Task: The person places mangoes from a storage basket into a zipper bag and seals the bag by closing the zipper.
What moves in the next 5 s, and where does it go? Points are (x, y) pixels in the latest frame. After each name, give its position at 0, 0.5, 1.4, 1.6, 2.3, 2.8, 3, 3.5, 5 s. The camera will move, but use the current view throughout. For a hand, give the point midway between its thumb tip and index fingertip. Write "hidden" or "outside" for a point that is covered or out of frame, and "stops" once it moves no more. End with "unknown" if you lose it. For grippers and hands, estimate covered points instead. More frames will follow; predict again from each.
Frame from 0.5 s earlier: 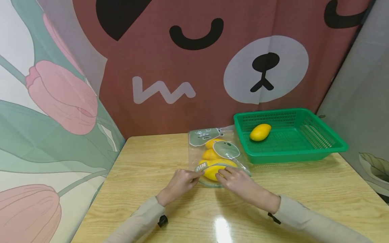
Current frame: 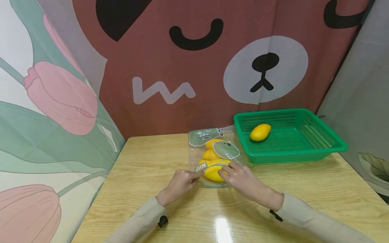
right hand: (227, 173) (230, 169) (231, 165) (231, 164) (237, 154) (241, 150) (242, 149) (244, 145) (254, 137)

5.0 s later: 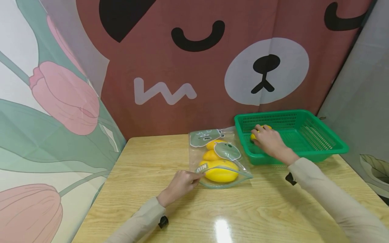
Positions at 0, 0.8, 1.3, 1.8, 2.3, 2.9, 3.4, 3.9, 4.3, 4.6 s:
right hand: (255, 138) (259, 136) (260, 136) (261, 136) (262, 136) stops

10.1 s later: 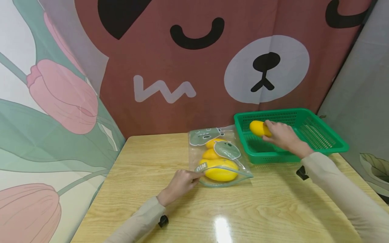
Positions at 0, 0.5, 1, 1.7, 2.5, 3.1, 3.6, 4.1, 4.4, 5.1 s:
yellow mango: (260, 129) (262, 128) (261, 128) (260, 127) (257, 128) (255, 129) (252, 131) (251, 131) (250, 132) (247, 135)
right hand: (266, 132) (268, 132) (267, 132) (267, 131) (264, 132) (261, 132) (259, 133) (257, 134) (256, 135) (253, 138)

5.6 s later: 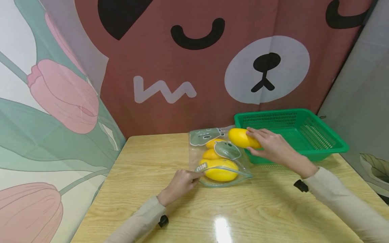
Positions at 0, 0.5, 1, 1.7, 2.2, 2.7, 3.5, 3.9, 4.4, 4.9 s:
yellow mango: (244, 138) (242, 140) (239, 144) (235, 150) (232, 155) (230, 161) (228, 170) (227, 175) (225, 179) (225, 184)
right hand: (250, 141) (248, 144) (245, 147) (240, 154) (237, 159) (235, 165) (235, 172) (232, 178) (231, 183) (229, 188)

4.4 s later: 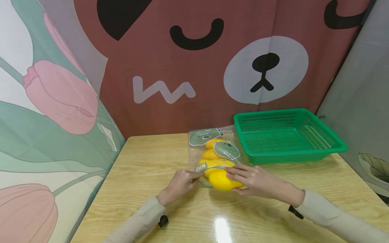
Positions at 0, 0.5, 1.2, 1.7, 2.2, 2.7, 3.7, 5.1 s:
yellow mango: (225, 180) (225, 184) (225, 184) (224, 183) (221, 179) (220, 182) (217, 177) (216, 173)
yellow mango: (218, 167) (218, 167) (218, 167) (220, 169) (221, 166) (221, 167) (221, 164) (222, 159)
right hand: (230, 183) (229, 188) (229, 188) (229, 187) (226, 183) (224, 187) (221, 181) (220, 177)

